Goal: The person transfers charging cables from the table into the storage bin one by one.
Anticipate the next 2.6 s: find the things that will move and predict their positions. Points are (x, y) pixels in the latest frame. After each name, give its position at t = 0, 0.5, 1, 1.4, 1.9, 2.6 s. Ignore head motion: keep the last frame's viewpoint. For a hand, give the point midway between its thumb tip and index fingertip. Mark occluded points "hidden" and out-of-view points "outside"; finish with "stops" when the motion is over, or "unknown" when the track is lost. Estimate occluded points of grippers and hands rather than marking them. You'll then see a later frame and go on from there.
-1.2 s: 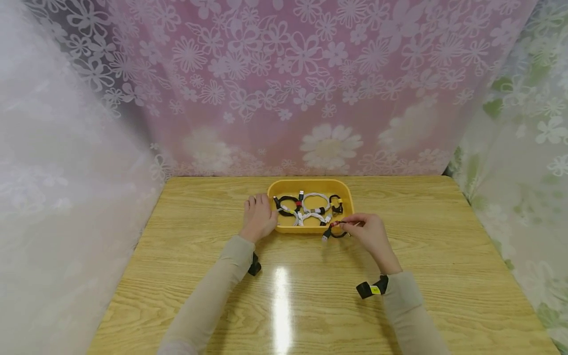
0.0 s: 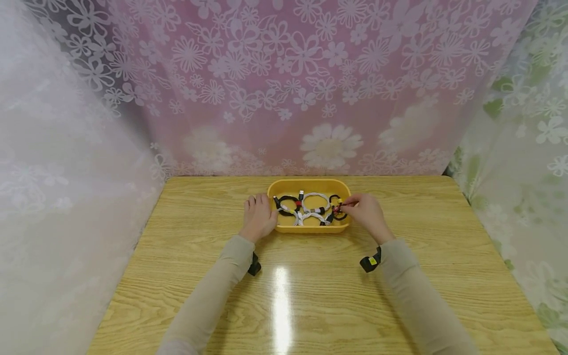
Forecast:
right hand: (347, 207) (343, 210) (344, 215) (342, 217) (344, 213) (344, 208)

